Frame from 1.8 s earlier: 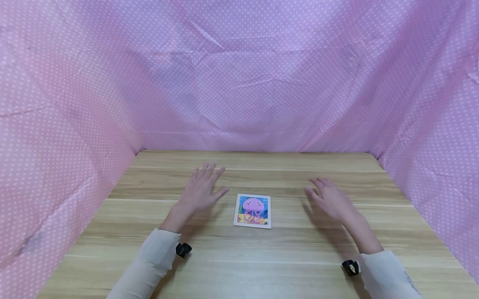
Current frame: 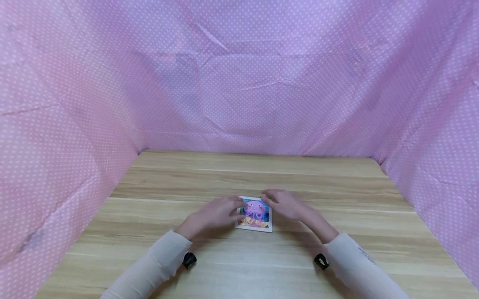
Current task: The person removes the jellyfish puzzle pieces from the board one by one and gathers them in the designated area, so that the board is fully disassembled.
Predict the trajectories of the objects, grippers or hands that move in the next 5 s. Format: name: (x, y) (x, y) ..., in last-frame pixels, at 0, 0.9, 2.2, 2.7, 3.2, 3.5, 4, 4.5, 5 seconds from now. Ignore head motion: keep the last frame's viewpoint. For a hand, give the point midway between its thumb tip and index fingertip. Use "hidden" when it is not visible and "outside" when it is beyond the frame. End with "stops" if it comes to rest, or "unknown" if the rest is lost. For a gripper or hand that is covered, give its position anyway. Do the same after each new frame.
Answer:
left hand: (245, 214) (246, 223) (242, 230) stops
right hand: (261, 195) (249, 196) (242, 201) (241, 201) (239, 200) stops

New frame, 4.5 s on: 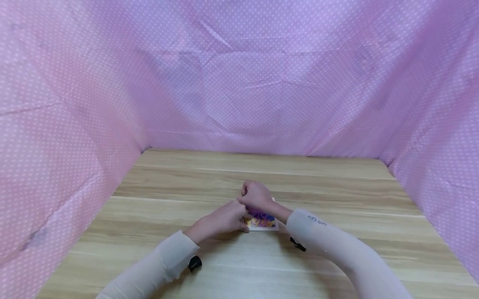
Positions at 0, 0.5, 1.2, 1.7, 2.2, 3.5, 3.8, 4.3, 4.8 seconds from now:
blue and pink corner puzzle piece: hidden hidden (247, 203) (247, 205) (247, 204) (270, 195) (281, 196) (294, 199) (295, 201)
right hand: (240, 200) (239, 201) (240, 202) (239, 202) (240, 203) (271, 195) (281, 196) (295, 198) (295, 201)

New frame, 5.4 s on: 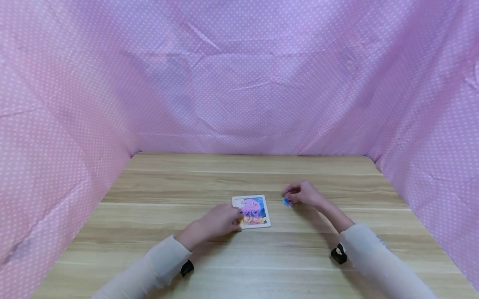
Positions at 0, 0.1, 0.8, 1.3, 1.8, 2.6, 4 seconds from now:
right hand: (284, 197) (282, 197) (261, 197) (251, 198) (246, 202) (244, 204) (243, 204)

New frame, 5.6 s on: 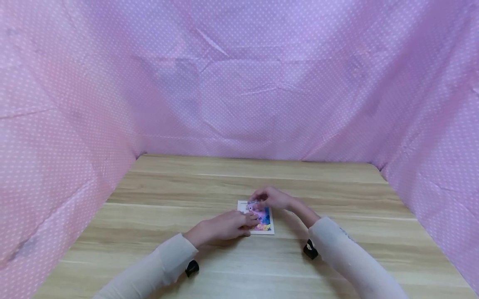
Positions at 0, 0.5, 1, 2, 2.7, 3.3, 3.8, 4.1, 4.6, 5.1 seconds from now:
pink jellyfish face puzzle piece: (253, 206) (263, 196) (280, 197) (304, 204) (309, 206) stops
right hand: (250, 207) (261, 197) (282, 197) (308, 203) (314, 206) (313, 206) (308, 200) (293, 199) (271, 200) (260, 204)

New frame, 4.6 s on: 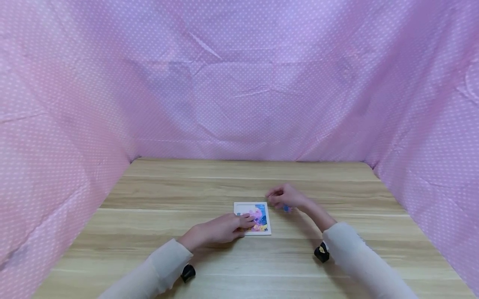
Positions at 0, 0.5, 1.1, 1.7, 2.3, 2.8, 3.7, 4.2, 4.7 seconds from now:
blue and pink corner puzzle piece: (260, 208) (260, 208) (261, 209) (261, 209) (261, 209) (261, 208) (271, 204) (284, 203) (302, 203)
right hand: (267, 201) (256, 205) (255, 207) (255, 207) (255, 206) (255, 206) (271, 202) (285, 201) (303, 201)

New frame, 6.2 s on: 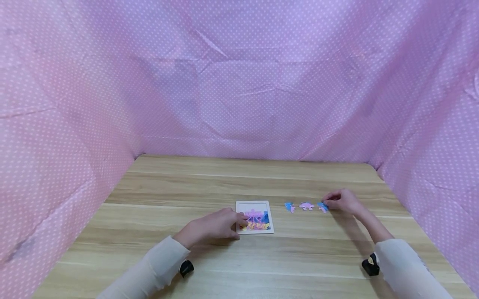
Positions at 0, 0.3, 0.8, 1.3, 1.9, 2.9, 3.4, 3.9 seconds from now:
left hand: (243, 235) (244, 235) (243, 237) (244, 234) (244, 234) (256, 232) stops
right hand: (325, 204) (318, 198) (295, 198) (273, 206) (261, 216) stops

